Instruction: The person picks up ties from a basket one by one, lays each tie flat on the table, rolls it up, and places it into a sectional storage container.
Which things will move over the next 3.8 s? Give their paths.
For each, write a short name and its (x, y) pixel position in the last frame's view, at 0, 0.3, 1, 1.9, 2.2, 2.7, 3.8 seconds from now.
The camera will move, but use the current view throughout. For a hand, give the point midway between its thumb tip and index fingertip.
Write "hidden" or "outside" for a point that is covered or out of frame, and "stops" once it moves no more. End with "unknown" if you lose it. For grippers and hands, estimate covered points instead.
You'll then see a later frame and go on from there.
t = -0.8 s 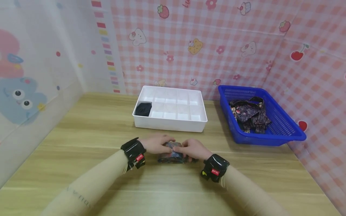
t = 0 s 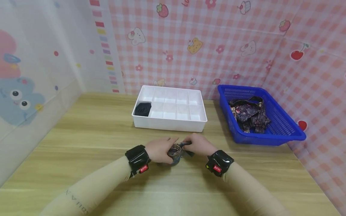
blue and orange patterned tie: (176, 152) (173, 148) (169, 143) (170, 142) (169, 139) (156, 100) (161, 106)
left hand: (174, 147) (171, 146) (170, 144) (170, 143) (168, 137) (155, 101) (159, 106)
right hand: (181, 146) (182, 149) (170, 147) (171, 149) (172, 148) (191, 119) (191, 121)

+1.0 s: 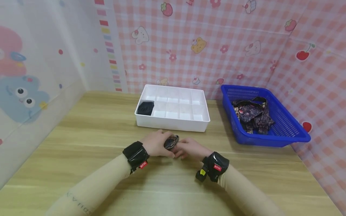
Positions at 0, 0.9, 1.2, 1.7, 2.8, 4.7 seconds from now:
blue and orange patterned tie: (171, 143) (173, 142) (172, 138) (159, 99) (164, 106) (162, 108)
left hand: (173, 144) (172, 142) (171, 137) (158, 100) (162, 105) (141, 109)
right hand: (173, 147) (173, 148) (175, 148) (193, 119) (194, 121) (250, 112)

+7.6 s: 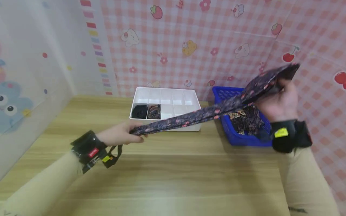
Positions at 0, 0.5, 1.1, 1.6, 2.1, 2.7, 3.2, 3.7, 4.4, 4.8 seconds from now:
dark tie with pink flowers: (214, 112) (190, 156) (186, 158) (180, 158) (180, 157) (179, 157) (179, 158) (181, 158) (193, 158) (196, 158)
left hand: (149, 137) (126, 153) (115, 156) (98, 154) (97, 152) (100, 154) (96, 155) (94, 147) (102, 140) (116, 148)

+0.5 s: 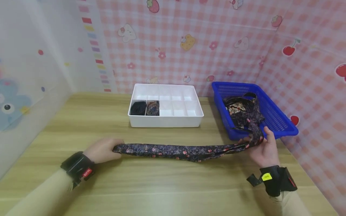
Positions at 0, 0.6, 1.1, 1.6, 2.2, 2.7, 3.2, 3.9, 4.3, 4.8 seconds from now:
dark tie with pink flowers: (189, 152) (185, 154) (179, 154) (179, 154) (178, 154) (179, 154) (180, 154) (192, 155) (195, 154) (197, 154)
left hand: (125, 150) (114, 153) (97, 151) (95, 150) (99, 152) (95, 153) (92, 144) (101, 138) (115, 145) (112, 153)

